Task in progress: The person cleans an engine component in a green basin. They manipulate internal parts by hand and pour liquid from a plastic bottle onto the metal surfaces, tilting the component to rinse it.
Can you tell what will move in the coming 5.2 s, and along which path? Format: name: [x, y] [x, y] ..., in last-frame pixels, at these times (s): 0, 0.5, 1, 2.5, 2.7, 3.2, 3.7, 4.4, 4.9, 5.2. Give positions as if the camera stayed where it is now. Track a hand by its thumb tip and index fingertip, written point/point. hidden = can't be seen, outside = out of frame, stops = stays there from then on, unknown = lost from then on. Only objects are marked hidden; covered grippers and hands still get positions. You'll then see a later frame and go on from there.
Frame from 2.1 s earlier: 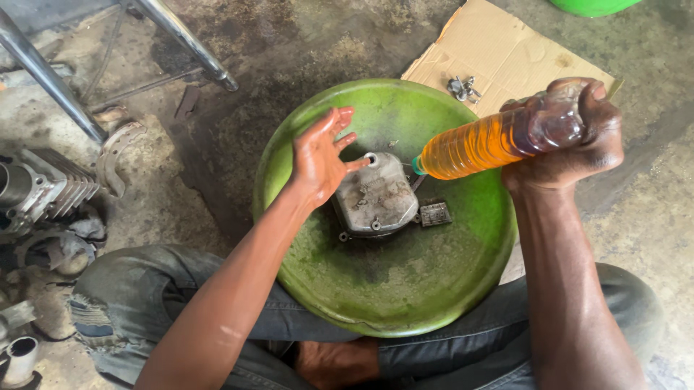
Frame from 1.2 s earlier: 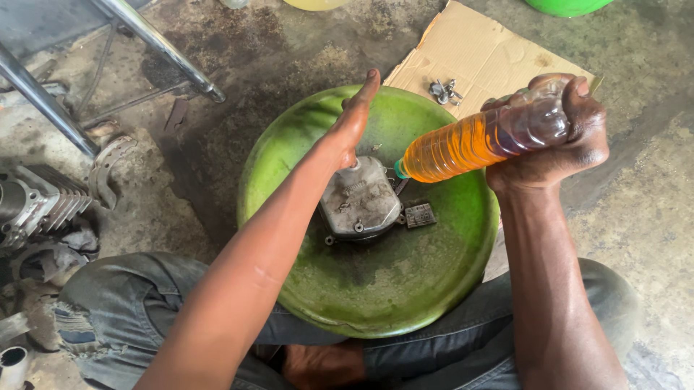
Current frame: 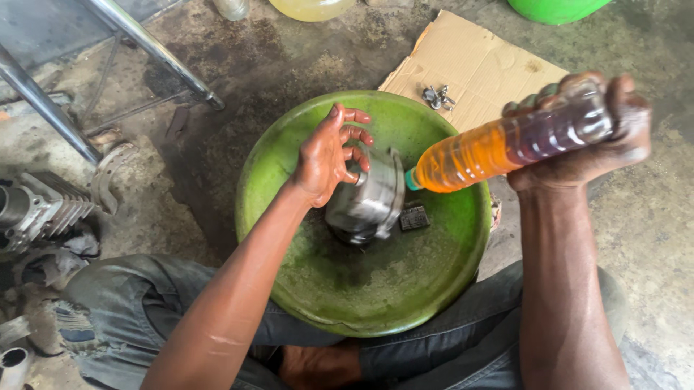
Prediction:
grey metal engine valve cover: [367, 195] [360, 196] [360, 198] [364, 196] [364, 197] [366, 198] [369, 198] [371, 194] [344, 189] [346, 199]
left hand: [334, 108]/[366, 122] [348, 121]/[362, 131] [374, 171]/[365, 138] [374, 192]/[370, 146] [373, 190]/[373, 149] [391, 214]/[377, 154] [395, 227]/[380, 148] [381, 231]/[378, 149] [352, 217]/[338, 144] [324, 182]/[313, 163]
right hand: [634, 94]/[566, 100] [641, 96]/[569, 96] [624, 86]/[571, 91] [627, 85]/[554, 95] [617, 81]/[564, 94] [637, 118]/[573, 115] [619, 83]/[571, 107] [652, 140]/[580, 98] [648, 124]/[576, 92] [635, 103]/[572, 93]

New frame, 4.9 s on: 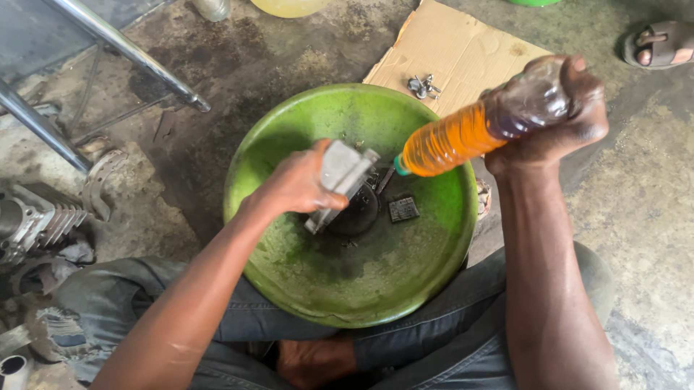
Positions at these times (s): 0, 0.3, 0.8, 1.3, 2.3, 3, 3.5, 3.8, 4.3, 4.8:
plastic bottle of orange liquid with teal cap: [485, 124] [477, 128] [434, 136] [436, 123] [412, 137] [411, 137] [411, 133] [410, 133] [420, 126] [422, 125]
grey metal engine valve cover: [334, 184] [337, 194] [339, 196] [349, 198] [357, 208] [359, 212] [359, 215] stops
left hand: [340, 211]/[324, 139] [311, 177]/[301, 160] [294, 175]/[313, 184] [301, 180]/[320, 178] [318, 189]/[323, 189] [322, 188]/[328, 199] [328, 196]/[331, 195] [329, 197]/[331, 190] [328, 204]/[328, 184] [326, 204]/[331, 184]
right hand: [615, 101]/[548, 74] [603, 81]/[544, 76] [546, 78]/[494, 84] [525, 56]/[488, 73] [492, 61]/[454, 85] [484, 70]/[453, 91] [482, 65]/[451, 81] [481, 68]/[446, 76] [489, 66]/[464, 72] [497, 68]/[474, 74]

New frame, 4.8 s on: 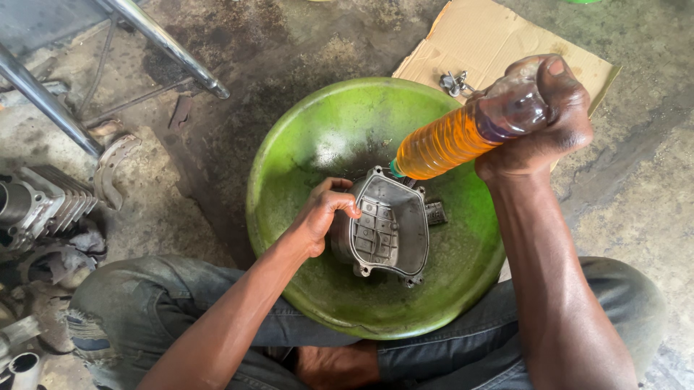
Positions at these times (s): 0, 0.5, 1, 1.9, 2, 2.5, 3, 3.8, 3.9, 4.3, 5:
plastic bottle of orange liquid with teal cap: [470, 132] [470, 132] [474, 133] [489, 132] [492, 130] [491, 131] [482, 132] [478, 133] [477, 134] [469, 146] [458, 151]
grey metal engine valve cover: [382, 224] [381, 221] [375, 217] [363, 201] [363, 201] [369, 203] [372, 210] [375, 214] [374, 213] [374, 209] [376, 207]
left hand: [353, 210]/[354, 186] [349, 206]/[353, 184] [345, 208]/[347, 172] [323, 191]/[325, 156] [323, 191]/[325, 158] [320, 176]/[323, 182] [325, 174]/[342, 190] [329, 181]/[343, 195] [328, 182]/[343, 194] [327, 187]/[348, 186] [329, 190]/[346, 183]
right hand: [567, 75]/[537, 79] [565, 74]/[532, 81] [556, 72]/[529, 82] [576, 71]/[543, 79] [582, 70]/[548, 82] [585, 68]/[557, 91] [566, 77]/[536, 86] [559, 73]/[528, 85] [564, 80]/[532, 99] [586, 71]/[528, 81] [549, 67]/[502, 82]

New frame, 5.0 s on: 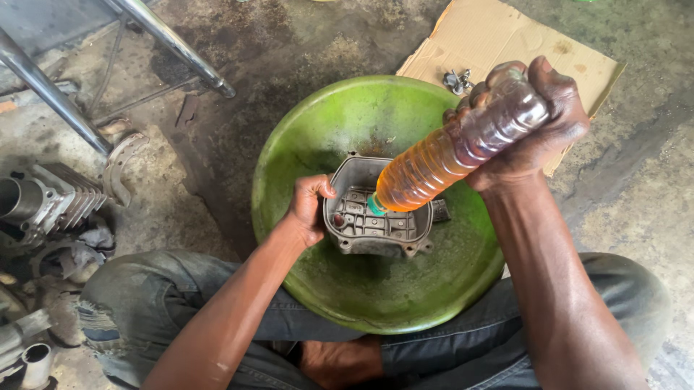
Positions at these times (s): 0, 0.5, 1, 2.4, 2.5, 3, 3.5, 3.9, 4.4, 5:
plastic bottle of orange liquid with teal cap: [459, 149] [457, 151] [458, 150] [423, 173] [421, 175] [416, 179] [425, 171] [438, 167] [430, 176] [436, 169]
grey metal engine valve cover: [377, 206] [376, 198] [385, 216] [362, 181] stops
left hand: [331, 189]/[347, 182] [333, 186]/[350, 180] [362, 194]/[356, 159] [349, 190]/[322, 137] [348, 190]/[322, 138] [346, 188]/[320, 143] [335, 181]/[312, 145] [333, 179]/[310, 146] [332, 179]/[311, 150] [344, 182]/[313, 141]
right hand: [550, 66]/[503, 81] [550, 66]/[498, 90] [553, 60]/[499, 90] [482, 99]/[447, 107] [478, 97]/[443, 108] [465, 104]/[432, 117] [472, 100]/[441, 114] [493, 88]/[464, 110] [492, 93]/[452, 112] [503, 95]/[470, 105]

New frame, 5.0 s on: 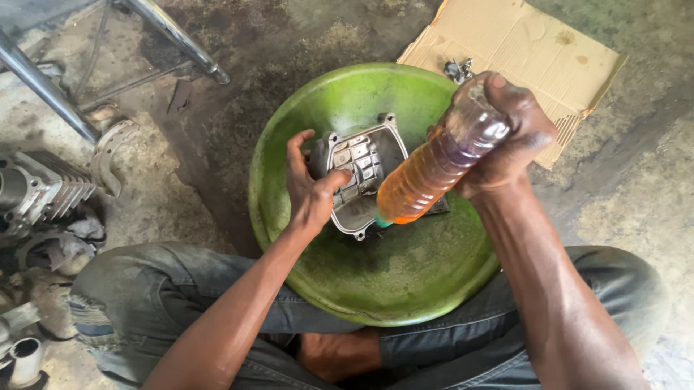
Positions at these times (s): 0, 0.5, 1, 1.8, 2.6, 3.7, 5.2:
plastic bottle of orange liquid with teal cap: [439, 160] [459, 144] [458, 143] [460, 142] [466, 135] [459, 126] [475, 136]
grey metal engine valve cover: [358, 173] [359, 174] [358, 172] [357, 173] [358, 177] [388, 200] [372, 188]
left hand: [344, 174]/[312, 132] [350, 179]/[314, 131] [350, 175]/[314, 133] [346, 172]/[311, 135] [337, 164]/[312, 143] [357, 162]/[357, 180] [379, 177]/[341, 133]
right hand: [510, 83]/[476, 95] [514, 76]/[499, 102] [507, 78]/[492, 102] [510, 77]/[497, 96] [524, 73]/[509, 91] [519, 76]/[497, 85] [546, 86]/[516, 106]

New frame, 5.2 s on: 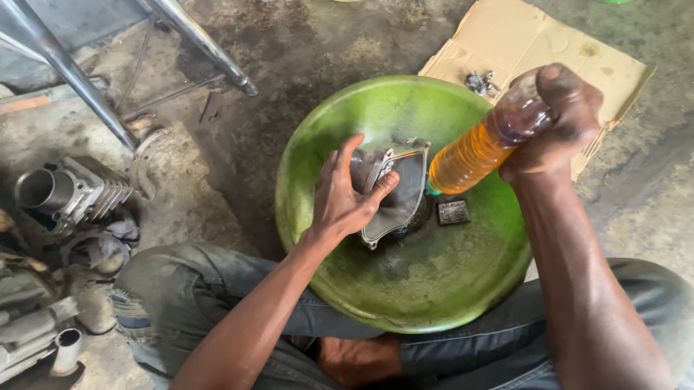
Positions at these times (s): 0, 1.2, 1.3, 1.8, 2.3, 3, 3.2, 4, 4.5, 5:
plastic bottle of orange liquid with teal cap: [491, 140] [481, 132] [486, 134] [479, 135] [472, 140] [489, 136] [483, 133] [472, 141] [483, 131] [515, 129]
grey metal engine valve cover: [387, 190] [415, 208] [415, 205] [419, 210] [420, 212] [413, 205] [416, 206] [407, 204] [376, 195] [394, 192]
left hand: [395, 179]/[357, 136] [359, 166]/[390, 194] [359, 161]/[393, 188] [363, 165]/[389, 192] [368, 163]/[384, 180] [358, 158]/[382, 190] [365, 162]/[376, 182] [369, 158]/[373, 177] [396, 181]/[360, 140] [397, 177]/[365, 133]
right hand: [564, 91]/[534, 111] [570, 72]/[544, 90] [566, 74]/[548, 97] [583, 79]/[548, 99] [587, 92]/[544, 114] [576, 79]/[553, 104] [563, 77]/[548, 106] [562, 66]/[530, 78] [596, 73]/[544, 81] [632, 75]/[592, 97]

